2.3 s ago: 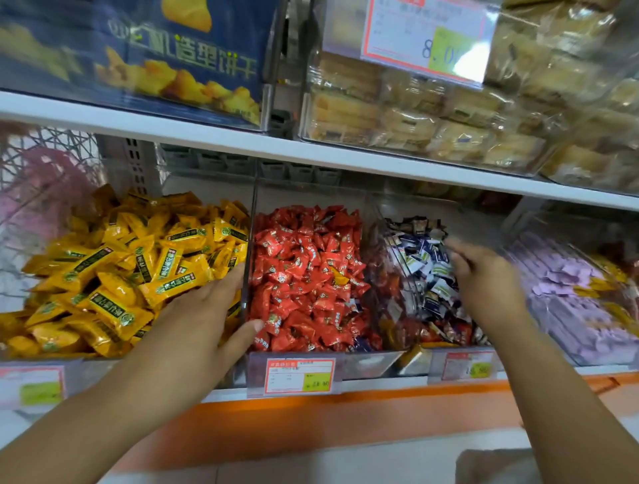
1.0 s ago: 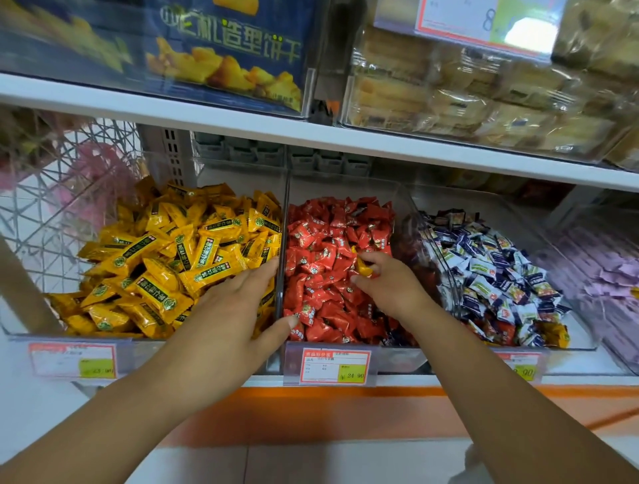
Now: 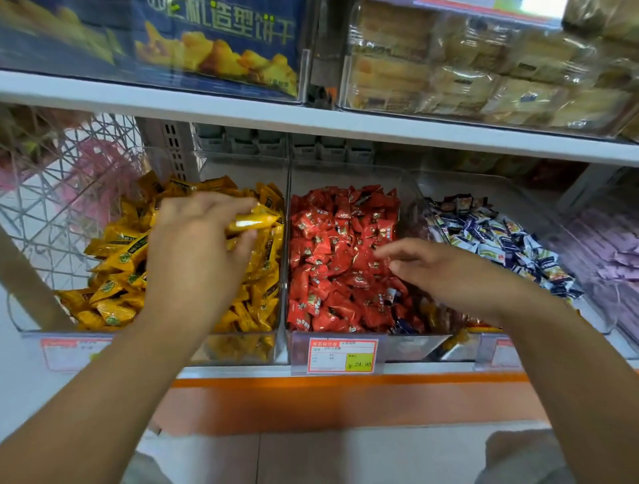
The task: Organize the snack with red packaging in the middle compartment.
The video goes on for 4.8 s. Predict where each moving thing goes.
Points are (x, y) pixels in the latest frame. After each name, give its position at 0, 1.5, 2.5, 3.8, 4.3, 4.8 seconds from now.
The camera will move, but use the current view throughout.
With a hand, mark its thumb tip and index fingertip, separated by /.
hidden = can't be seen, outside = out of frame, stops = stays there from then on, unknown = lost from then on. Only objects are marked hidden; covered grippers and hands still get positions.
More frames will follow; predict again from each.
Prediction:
navy and white wrapped candy: hidden (370, 275) (354, 264) (372, 243) (378, 215) hidden
navy and white wrapped candy: (402, 326) (402, 326) hidden hidden (413, 218) hidden
left hand: (255, 231)/(249, 195) (309, 314)/(290, 224) stops
right hand: (383, 258)/(363, 248) (347, 264)/(352, 244) (342, 273)/(338, 261) (355, 249)/(359, 240) (378, 213)/(381, 212) (474, 224)/(485, 219)

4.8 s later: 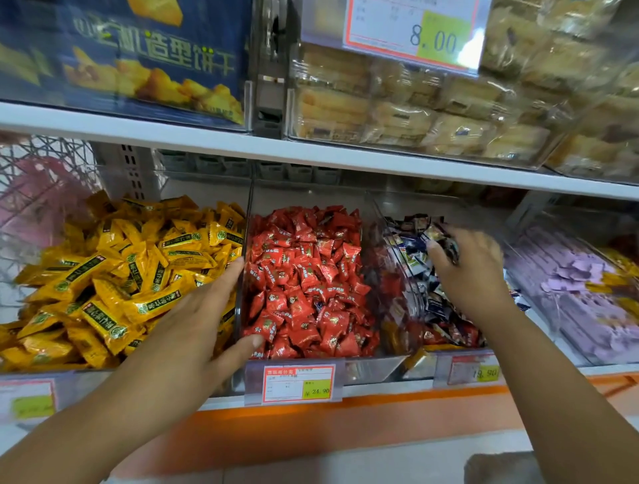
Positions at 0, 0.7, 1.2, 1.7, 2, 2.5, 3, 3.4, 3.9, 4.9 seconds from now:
navy and white wrapped candy: hidden hidden hidden (354, 319) (354, 319) (319, 303) (347, 291) hidden hidden hidden
right hand: (430, 243)/(440, 238) (314, 361)/(301, 323) (293, 358)/(291, 335) (312, 289)/(329, 254) (286, 202)/(300, 212) (297, 319)/(316, 300) (331, 292)/(311, 270) (414, 241)/(405, 218) (333, 316)/(330, 304) (271, 355)/(252, 306)

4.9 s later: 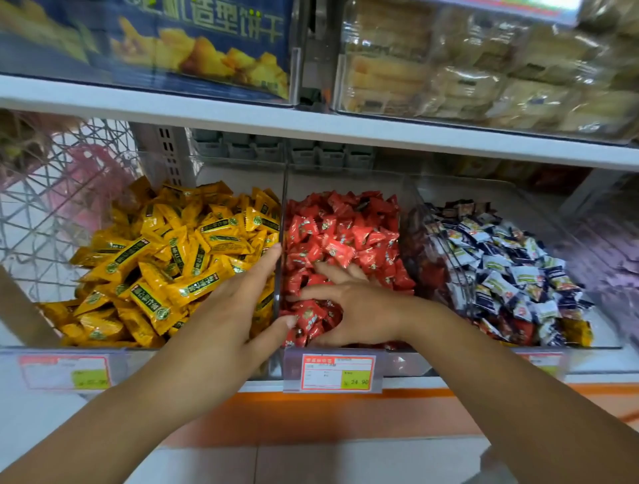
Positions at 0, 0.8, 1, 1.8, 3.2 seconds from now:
left hand: (299, 325)/(288, 236) (292, 316)/(285, 241) (296, 315)/(288, 240) (294, 317)/(285, 234) (314, 307)/(296, 233)
right hand: (308, 343)/(288, 293) (287, 337)/(279, 340) (313, 329)/(292, 312) (295, 352)/(279, 317) (324, 343)/(306, 310)

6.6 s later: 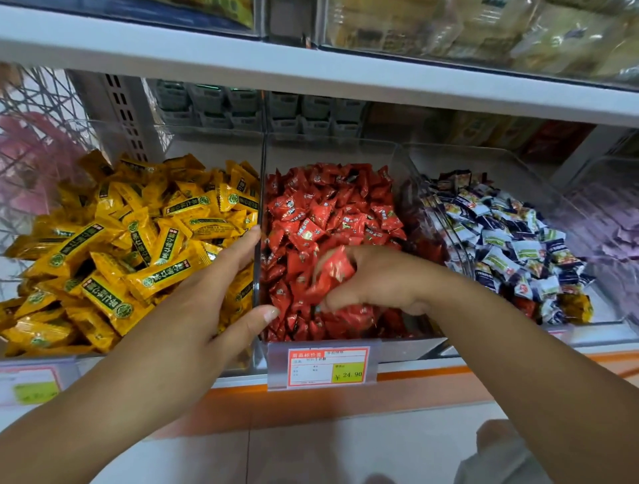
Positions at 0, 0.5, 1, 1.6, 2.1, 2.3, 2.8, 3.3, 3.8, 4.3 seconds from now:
red wrapped candies: (332, 251) (324, 253) (331, 246) (334, 248) (330, 253) (331, 251) (336, 260) (344, 257) (335, 266) (326, 271)
yellow wrapped candy: hidden hidden hidden hidden hidden hidden hidden (337, 181) (326, 189) (241, 154)
left hand: (259, 228)/(278, 240) (258, 235)/(278, 246) (281, 258)/(269, 210) (270, 318)/(256, 203) (273, 297)/(268, 201) (272, 313)/(260, 203) (272, 275)/(265, 183) (274, 277)/(267, 190) (273, 277)/(265, 192) (272, 276)/(260, 190)
right hand: (320, 314)/(313, 269) (323, 191)/(318, 161) (331, 307)/(313, 262) (315, 279)/(300, 275) (275, 214)/(279, 183) (281, 258)/(279, 235) (317, 199)/(314, 183) (298, 249)/(290, 226) (336, 212)/(336, 202) (273, 179)/(260, 149)

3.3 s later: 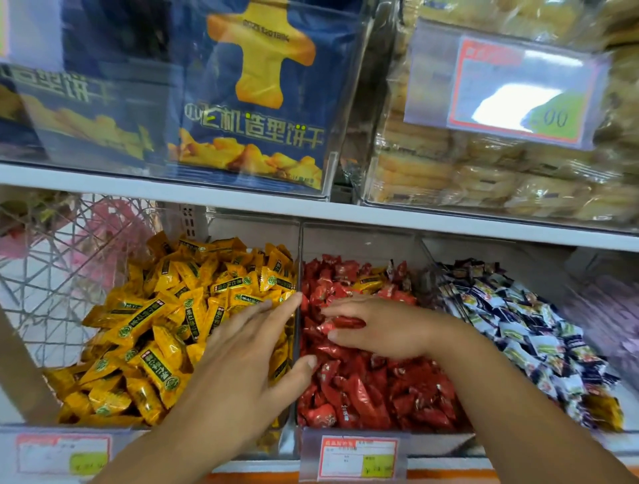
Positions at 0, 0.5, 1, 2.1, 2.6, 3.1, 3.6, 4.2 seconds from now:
red wrapped candies: (371, 344) (359, 348) (359, 362) (357, 343) (365, 355) stops
yellow wrapped candy: (369, 282) (354, 276) (298, 264) hidden hidden hidden hidden hidden
navy and white wrapped candy: hidden hidden hidden hidden hidden (337, 281) (314, 314) (314, 314)
left hand: (314, 365)/(310, 284) (313, 365)/(308, 286) (313, 364)/(304, 283) (315, 371)/(305, 289) (313, 370)/(306, 287) (314, 369)/(306, 289) (311, 372)/(297, 288) (305, 379)/(297, 319)
right hand: (327, 331)/(318, 306) (359, 293)/(358, 282) (310, 269)/(300, 243) (347, 282)/(364, 273) (353, 293)/(351, 279) (341, 293)/(338, 263) (345, 299)/(335, 278) (300, 261)/(298, 221)

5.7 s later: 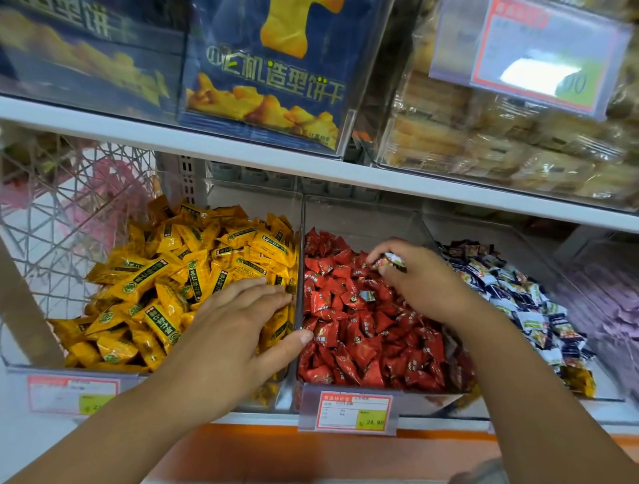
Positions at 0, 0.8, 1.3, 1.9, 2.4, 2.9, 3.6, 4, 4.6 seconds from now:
red wrapped candies: (367, 319) (367, 319) (374, 323) (402, 320) stops
navy and white wrapped candy: hidden (377, 264) (377, 264) (377, 264) (382, 258) (376, 262) (366, 267) (401, 235) hidden
navy and white wrapped candy: hidden hidden hidden (399, 272) (399, 272) (404, 258) (392, 251) (435, 216) hidden
left hand: (306, 335)/(299, 284) (372, 302)/(361, 248) (382, 273)/(378, 251) (373, 261)/(388, 244) (388, 259)/(384, 253) (373, 273)/(374, 267) (369, 267)/(362, 262) (413, 228)/(399, 227) (400, 252)/(394, 258)
right hand: (378, 263)/(366, 262) (479, 271)/(482, 253) (440, 295)/(448, 250) (442, 299)/(443, 255) (440, 300)/(445, 262) (444, 300)/(435, 261) (444, 301)/(434, 266) (440, 307)/(421, 289) (451, 315)/(433, 287)

